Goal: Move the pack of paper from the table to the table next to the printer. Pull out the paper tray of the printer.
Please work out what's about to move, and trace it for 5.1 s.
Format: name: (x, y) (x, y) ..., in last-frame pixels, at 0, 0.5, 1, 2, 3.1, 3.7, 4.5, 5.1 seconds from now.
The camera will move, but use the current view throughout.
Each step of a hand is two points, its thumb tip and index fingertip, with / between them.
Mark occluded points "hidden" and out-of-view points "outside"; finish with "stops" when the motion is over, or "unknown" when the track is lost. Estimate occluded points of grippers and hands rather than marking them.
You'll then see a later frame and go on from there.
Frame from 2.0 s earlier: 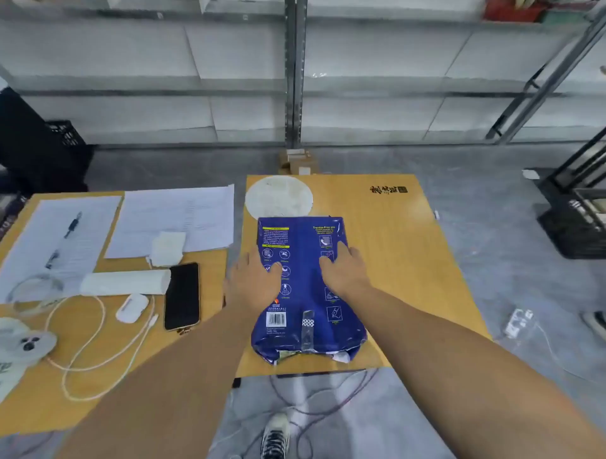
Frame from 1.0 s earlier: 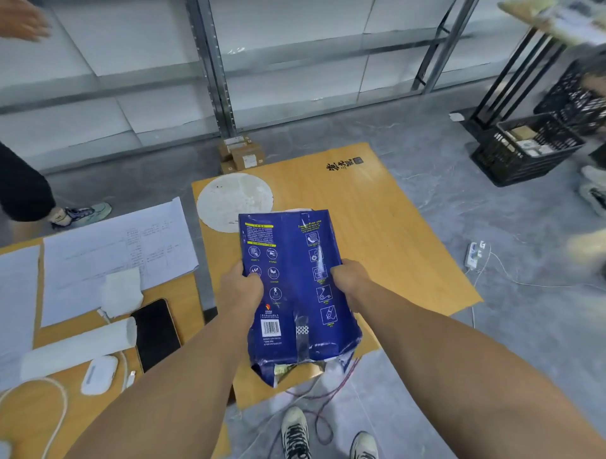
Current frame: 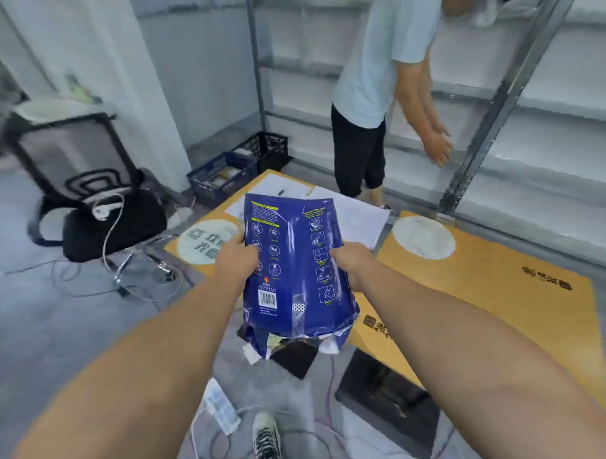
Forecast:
blue pack of paper: (295, 270) (73, 339) outside outside hidden hidden hidden hidden
left hand: (256, 249)/(262, 238) outside outside unknown
right hand: (328, 255)/(324, 255) (118, 297)/(109, 300) outside outside unknown

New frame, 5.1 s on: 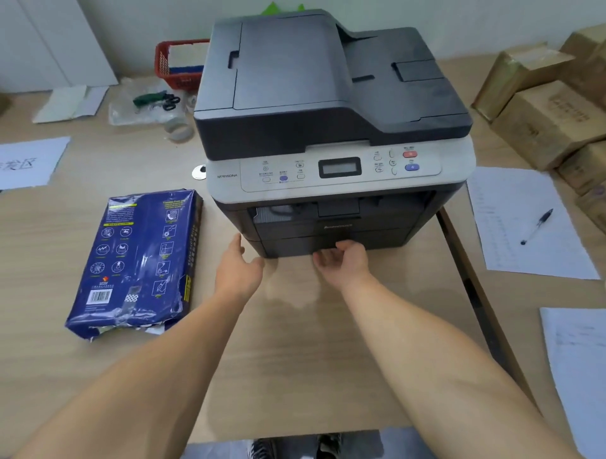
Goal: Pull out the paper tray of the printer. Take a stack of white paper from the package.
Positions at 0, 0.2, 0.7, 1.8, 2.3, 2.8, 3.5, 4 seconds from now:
blue pack of paper: (138, 260) (138, 260) (138, 260) (138, 260) (138, 260) (138, 260) (138, 261) (162, 252)
black printer paper tray: (333, 242) (338, 245) (336, 256) (345, 323) (350, 344) (345, 315) stops
left hand: (258, 259)/(235, 232) (263, 260)/(247, 232) (261, 259)/(243, 250) (245, 383)/(243, 373) (243, 431)/(240, 415) (218, 385)/(206, 360) (82, 354)/(90, 341) (132, 290)/(137, 279)
right hand: (333, 249)/(330, 243) (335, 254)/(332, 246) (405, 258)/(409, 256) (470, 395)/(477, 361) (486, 434)/(491, 398) (366, 333)/(367, 302) (138, 322)/(150, 317) (143, 298)/(150, 291)

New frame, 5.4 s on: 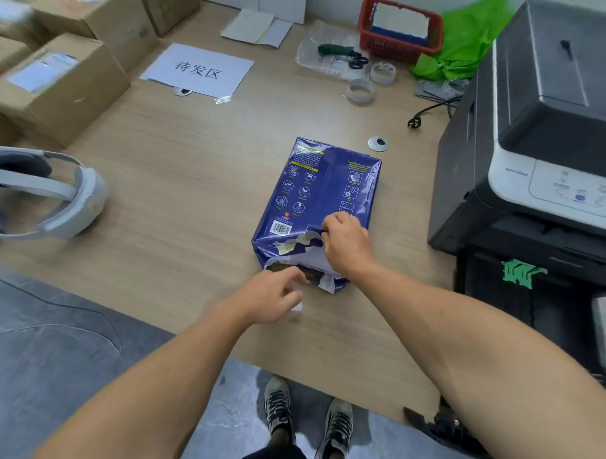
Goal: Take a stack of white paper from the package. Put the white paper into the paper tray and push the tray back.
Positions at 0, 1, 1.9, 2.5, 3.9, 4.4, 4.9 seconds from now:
stack of white paper: hidden hidden (304, 245) (304, 246) (302, 303) (330, 398) outside
left hand: (299, 292)/(301, 285) (286, 255)/(291, 248) (277, 256)/(283, 238) (279, 247)/(283, 239) (248, 319)/(265, 300) (255, 445)/(275, 406) outside
right hand: (327, 231)/(326, 230) (307, 278)/(309, 275) (329, 259)/(326, 250) (326, 254)/(326, 249) (361, 330)/(346, 314) (409, 450)/(389, 410) outside

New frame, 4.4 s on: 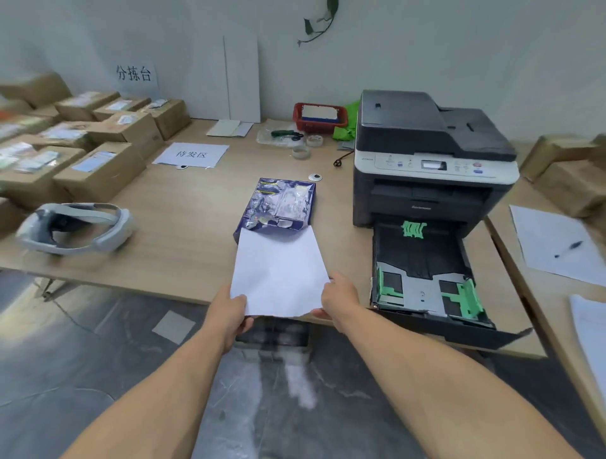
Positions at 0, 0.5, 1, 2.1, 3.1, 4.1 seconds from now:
stack of white paper: (279, 270) (317, 275) (412, 264) (422, 264) stops
left hand: (240, 303)/(250, 285) (273, 304)/(280, 270) (366, 280)/(354, 249) (397, 278)/(381, 260) (380, 280)/(376, 282) (383, 282)/(379, 282)
right hand: (329, 294)/(316, 279) (375, 300)/(361, 280) (473, 293)/(467, 277) (471, 293)/(465, 279) (481, 298)/(473, 287) (484, 295)/(477, 298)

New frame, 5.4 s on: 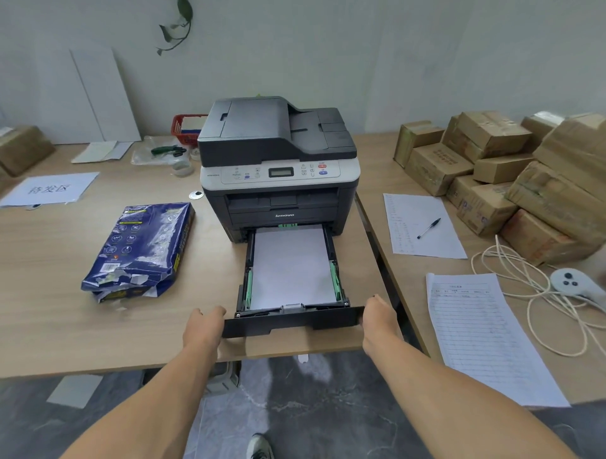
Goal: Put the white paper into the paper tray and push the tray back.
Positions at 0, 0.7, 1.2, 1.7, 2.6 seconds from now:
black printer paper tray: (293, 284) (285, 250) (284, 236) (283, 230) (287, 226)
stack of white paper: (292, 267) (284, 237) (283, 229) hidden hidden
left hand: (221, 310)/(204, 311) (228, 265)/(222, 261) (234, 244)/(230, 239) (235, 235)/(232, 217) (239, 231)/(237, 223)
right hand: (372, 305)/(369, 294) (343, 267)/(355, 252) (339, 236)/(351, 224) (336, 229)/(343, 211) (339, 221)/(340, 209)

